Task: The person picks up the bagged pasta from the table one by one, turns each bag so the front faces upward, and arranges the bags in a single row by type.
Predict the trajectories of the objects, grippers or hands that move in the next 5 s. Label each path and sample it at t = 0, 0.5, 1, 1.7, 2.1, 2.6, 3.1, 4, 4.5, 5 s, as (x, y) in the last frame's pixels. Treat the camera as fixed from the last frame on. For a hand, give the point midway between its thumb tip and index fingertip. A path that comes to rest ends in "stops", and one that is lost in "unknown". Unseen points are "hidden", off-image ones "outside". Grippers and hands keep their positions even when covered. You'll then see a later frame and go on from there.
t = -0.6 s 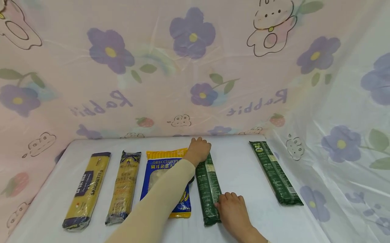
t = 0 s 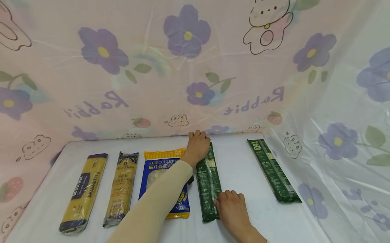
green and red Olivoila spaghetti bag: (209, 181) (211, 167) (214, 158) (212, 154) (215, 159) (209, 157) (205, 162) (205, 177) (205, 176) (203, 175)
left hand: (210, 143) (215, 128) (216, 123) (216, 127) (218, 129) (208, 126) (201, 127) (198, 139) (199, 145) (208, 175)
right hand: (220, 205) (225, 191) (219, 186) (215, 187) (208, 188) (219, 178) (217, 183) (219, 194) (216, 193) (208, 189)

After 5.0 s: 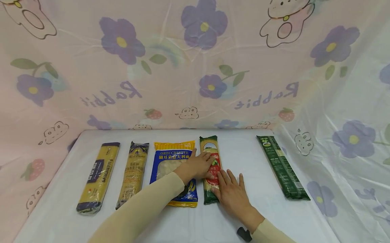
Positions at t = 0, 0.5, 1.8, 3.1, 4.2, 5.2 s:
green and red Olivoila spaghetti bag: (282, 166) (282, 166) (280, 166) (241, 171) (243, 172) (235, 169)
right hand: (217, 182) (219, 180) (273, 167) (238, 177) (254, 189) (243, 185)

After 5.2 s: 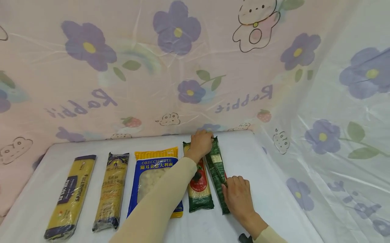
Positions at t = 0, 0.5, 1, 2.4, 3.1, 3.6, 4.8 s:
green and red Olivoila spaghetti bag: (218, 173) (222, 159) (222, 153) (220, 153) (220, 152) (219, 154) (215, 158)
left hand: (216, 139) (220, 124) (226, 126) (223, 123) (222, 122) (225, 128) (205, 126)
right hand: (228, 187) (230, 183) (226, 183) (225, 181) (224, 181) (224, 181) (228, 179)

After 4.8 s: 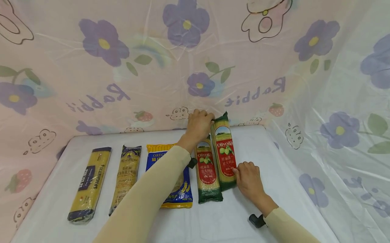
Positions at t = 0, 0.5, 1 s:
green and red Olivoila spaghetti bag: (225, 153) (229, 166) (232, 163)
left hand: (216, 121) (213, 132) (223, 131)
right hand: (238, 174) (244, 182) (246, 179)

